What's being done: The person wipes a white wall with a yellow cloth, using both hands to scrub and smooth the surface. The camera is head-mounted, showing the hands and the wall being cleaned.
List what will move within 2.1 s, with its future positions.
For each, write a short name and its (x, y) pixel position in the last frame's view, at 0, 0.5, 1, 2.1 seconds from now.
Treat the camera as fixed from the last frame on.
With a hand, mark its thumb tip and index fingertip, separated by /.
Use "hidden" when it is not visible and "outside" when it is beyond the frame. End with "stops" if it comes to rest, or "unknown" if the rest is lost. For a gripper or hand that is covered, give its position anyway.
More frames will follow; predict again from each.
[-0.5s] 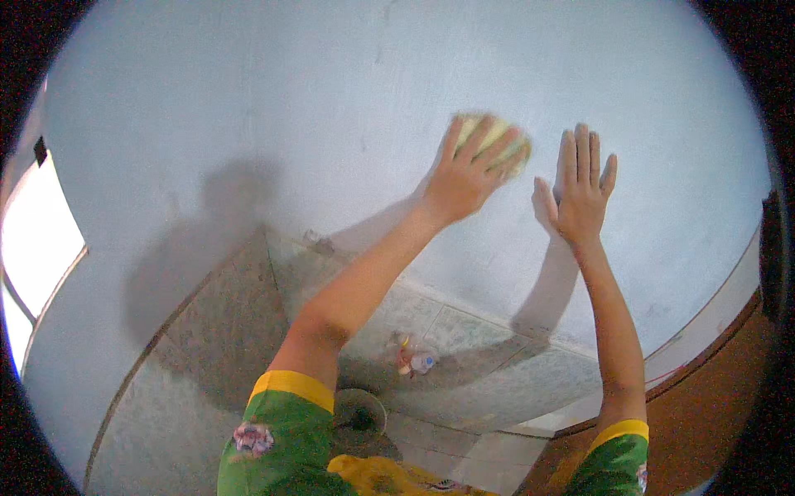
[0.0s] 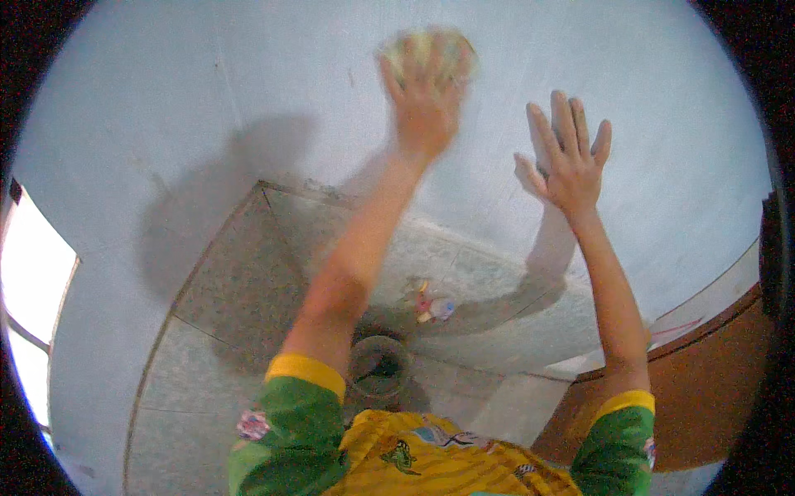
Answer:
yellow cloth: (427, 58) (335, 114) (270, 153) (307, 174)
left hand: (456, 93)/(463, 60) (380, 125)/(350, 104) (326, 144)/(297, 140) (321, 169)/(303, 166)

